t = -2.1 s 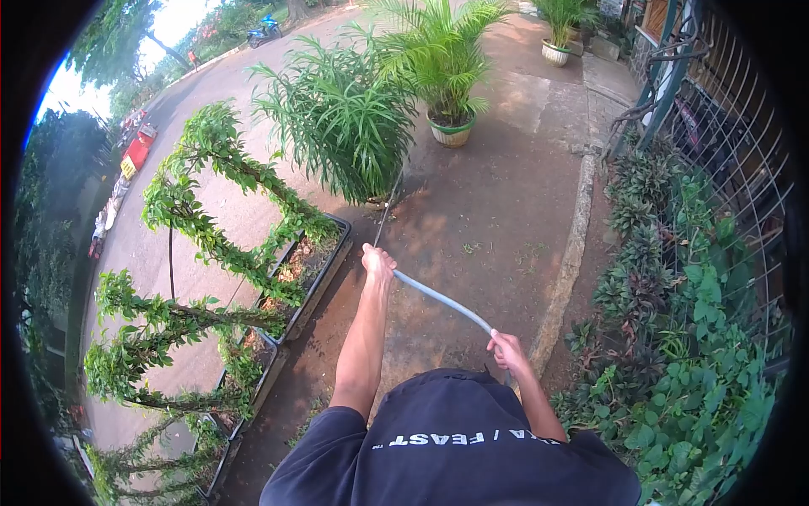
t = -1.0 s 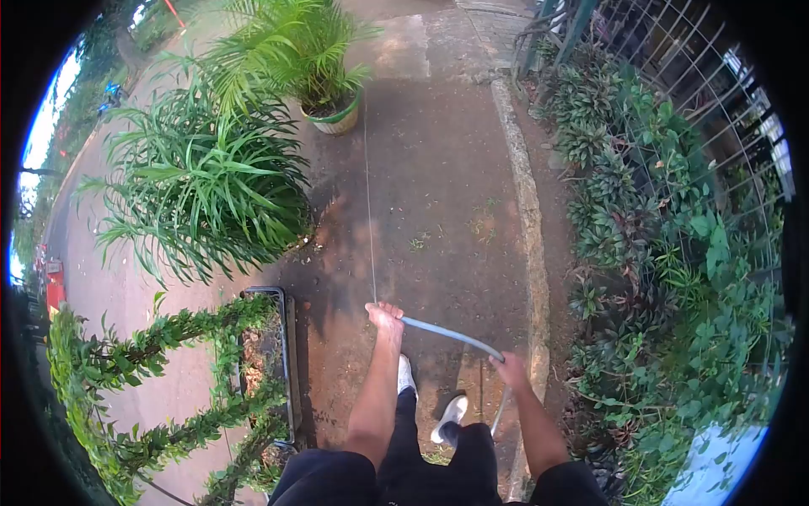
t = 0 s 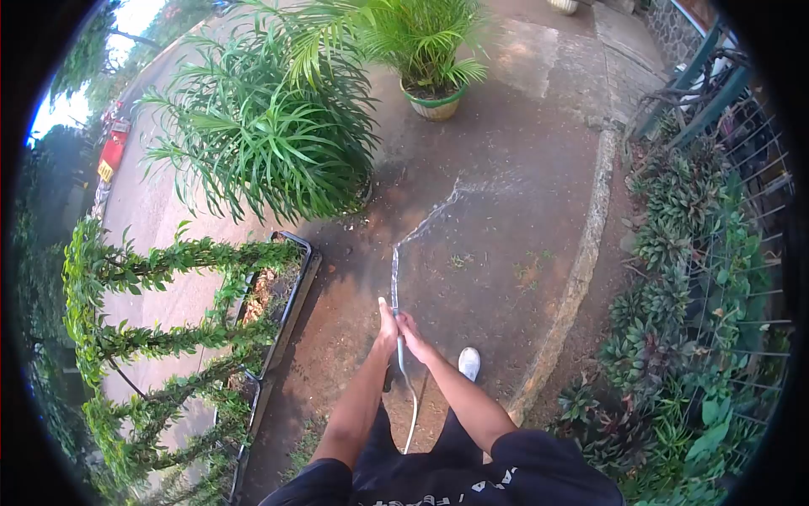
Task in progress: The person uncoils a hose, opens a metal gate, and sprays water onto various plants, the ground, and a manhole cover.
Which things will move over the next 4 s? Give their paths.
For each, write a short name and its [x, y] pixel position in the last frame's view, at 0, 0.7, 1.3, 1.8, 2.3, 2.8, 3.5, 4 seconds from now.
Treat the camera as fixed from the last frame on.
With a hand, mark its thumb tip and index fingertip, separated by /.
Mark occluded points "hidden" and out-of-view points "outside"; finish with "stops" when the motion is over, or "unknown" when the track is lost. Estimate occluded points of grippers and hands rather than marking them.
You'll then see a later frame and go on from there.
light blue garden hose: [403, 364] [399, 389] [356, 498] [387, 466] [399, 316] [383, 351] [587, 170] [580, 142]
left hand: [382, 300]/[403, 315] [357, 417]/[377, 412] outside [408, 421]/[420, 420] [250, 464]/[257, 462] [461, 298]/[450, 288] [574, 194]/[563, 197] [575, 124]/[582, 151]
right hand: [404, 314]/[398, 310] [408, 299]/[405, 317] [458, 86]/[460, 103] [463, 95]/[457, 101] [564, 125]/[560, 153] [501, 210]/[496, 231] [627, 138]/[624, 144] [614, 112]/[604, 116]

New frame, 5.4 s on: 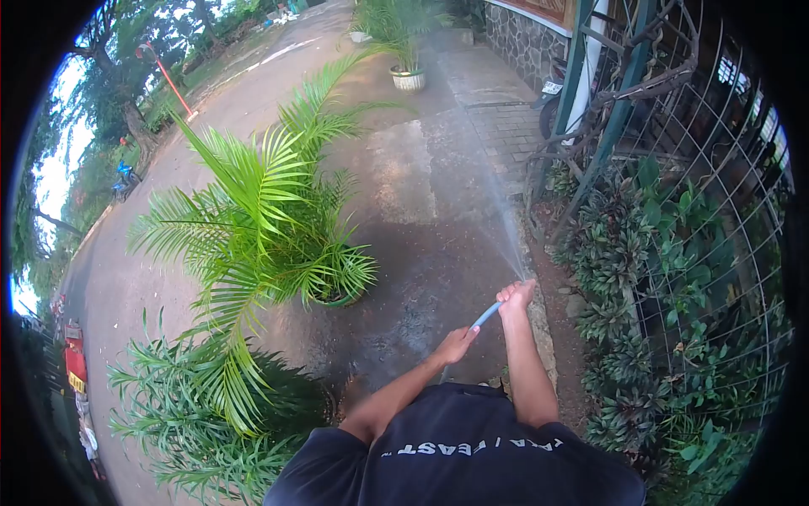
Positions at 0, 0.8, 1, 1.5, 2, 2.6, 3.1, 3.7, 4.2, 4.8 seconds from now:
light blue garden hose: [485, 316] [466, 307] [443, 283] [433, 233] [450, 182] [445, 175] [433, 162] [417, 123] [419, 103] [409, 102]
left hand: [475, 328]/[469, 342] [457, 316]/[448, 333] [435, 293]/[425, 312] [424, 241]/[417, 261] [442, 186]/[434, 204] [439, 178]/[434, 195] [430, 167]/[424, 188] [431, 98]/[423, 114] [417, 106]/[413, 123] [408, 102]/[407, 114]
right hand: [531, 278]/[520, 289] [515, 270]/[503, 281] [496, 248]/[481, 259] [477, 204]/[462, 212] [483, 161]/[472, 166] [471, 153]/[462, 158] [458, 138]/[450, 143] [461, 76]/[452, 79] [442, 82]/[434, 86] [430, 86]/[422, 88]

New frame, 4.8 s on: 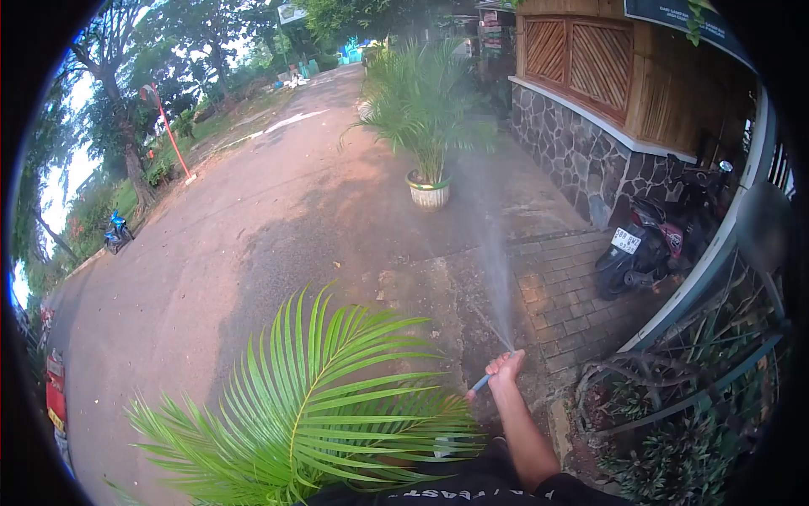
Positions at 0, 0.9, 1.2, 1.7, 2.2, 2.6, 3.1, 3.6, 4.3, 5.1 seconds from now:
light blue garden hose: [480, 383] [516, 426] [541, 439] [536, 446] [530, 451] [530, 449] [531, 443] [521, 439] [511, 443] [517, 446]
left hand: [479, 382]/[474, 399] [521, 363]/[524, 376] [556, 374]/[551, 383] [556, 377]/[551, 384] [552, 381]/[547, 388] [554, 379]/[548, 383] [554, 373]/[546, 380] [544, 371]/[535, 387] [541, 381]/[529, 402] [544, 382]/[531, 406]
right hand: [520, 350]/[509, 359] [554, 338]/[541, 348] [577, 350]/[570, 361] [578, 352]/[571, 364] [576, 355]/[568, 368] [576, 354]/[569, 367] [575, 349]/[567, 362] [563, 350]/[555, 361] [556, 364]/[547, 375] [557, 365]/[553, 375]

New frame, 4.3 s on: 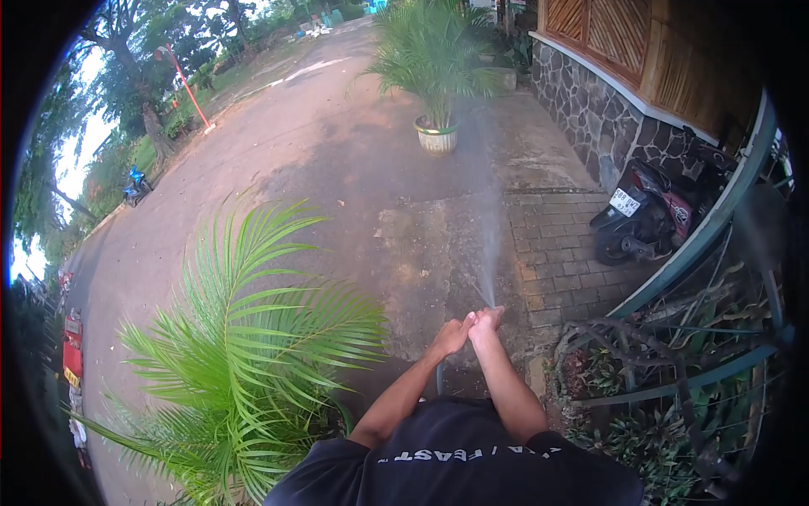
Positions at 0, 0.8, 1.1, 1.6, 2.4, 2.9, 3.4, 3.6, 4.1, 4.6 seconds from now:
left hand: [472, 314]/[463, 337] [474, 315]/[463, 341] [475, 310]/[466, 332] [472, 302]/[468, 320] [467, 299]/[467, 314] [469, 300]/[466, 317] [470, 301]/[466, 318] [469, 301]/[465, 318] [471, 301]/[465, 321] [471, 304]/[461, 328]
right hand: [502, 305]/[490, 314] [500, 304]/[492, 313] [507, 296]/[493, 305] [504, 285]/[492, 295] [498, 281]/[487, 292] [498, 282]/[489, 292] [500, 283]/[488, 293] [501, 285]/[487, 294] [500, 287]/[488, 295] [500, 294]/[488, 301]

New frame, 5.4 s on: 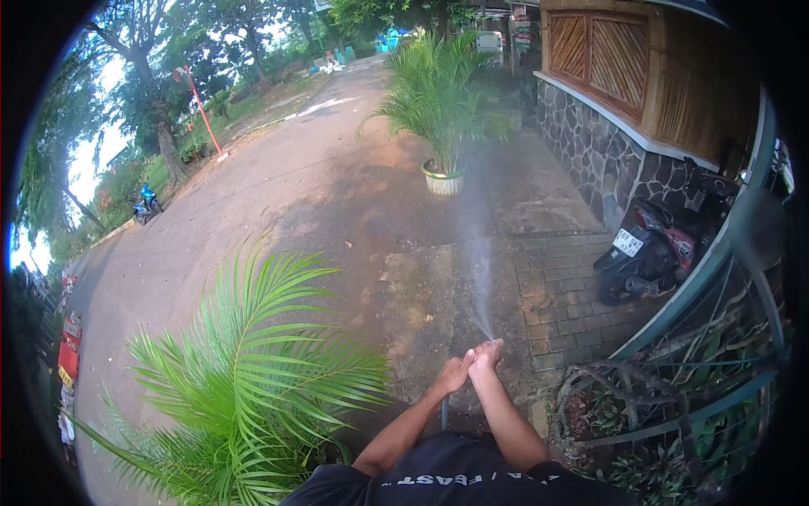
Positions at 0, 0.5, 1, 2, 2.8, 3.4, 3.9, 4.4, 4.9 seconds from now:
left hand: [471, 352]/[464, 373] [469, 347]/[464, 367] [468, 348]/[464, 369] [466, 349]/[464, 367] [461, 348]/[461, 364] [465, 349]/[461, 369] [455, 347]/[456, 364] stops
right hand: [501, 337]/[489, 346] [498, 332]/[487, 340] [498, 332]/[487, 341] [497, 329]/[485, 340] [489, 328]/[479, 339] [496, 331]/[483, 340] [486, 326]/[475, 338] stops

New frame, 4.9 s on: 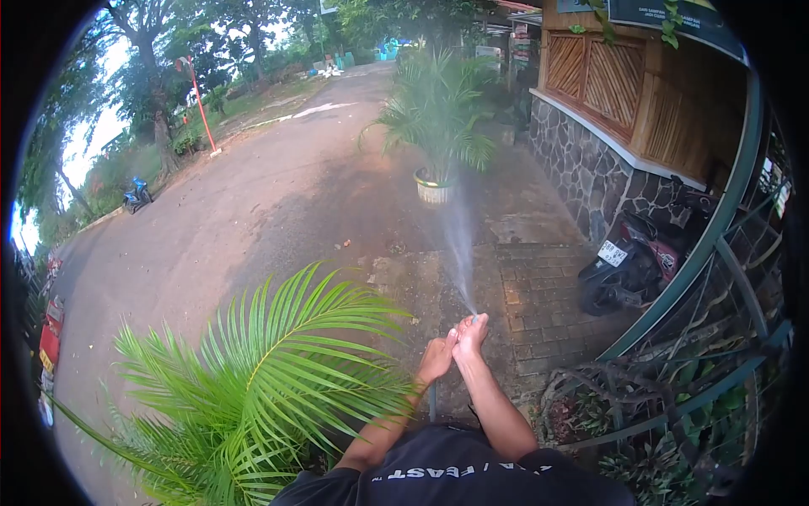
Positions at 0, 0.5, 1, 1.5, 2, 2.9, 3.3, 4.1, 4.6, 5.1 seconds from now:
light blue garden hose: [432, 401] [436, 399] [440, 397] [443, 394] [454, 390] [444, 311] [450, 311] [437, 410] [479, 428] [516, 496]
left hand: [453, 332]/[449, 353] [456, 331]/[453, 350] [462, 333]/[455, 357] [464, 329]/[457, 354] [469, 327]/[469, 350] [450, 281]/[448, 302] [462, 286]/[460, 309] [454, 349]/[456, 369] [472, 435]/[473, 450] [509, 502]/outside
right hand: [482, 313]/[471, 323] [484, 313]/[473, 322] [487, 320]/[477, 328] [489, 314]/[476, 321] [491, 312]/[483, 320] [467, 284]/[459, 290] [473, 281]/[469, 286] [478, 332]/[471, 341] [511, 387]/[501, 401] [557, 454]/[541, 472]

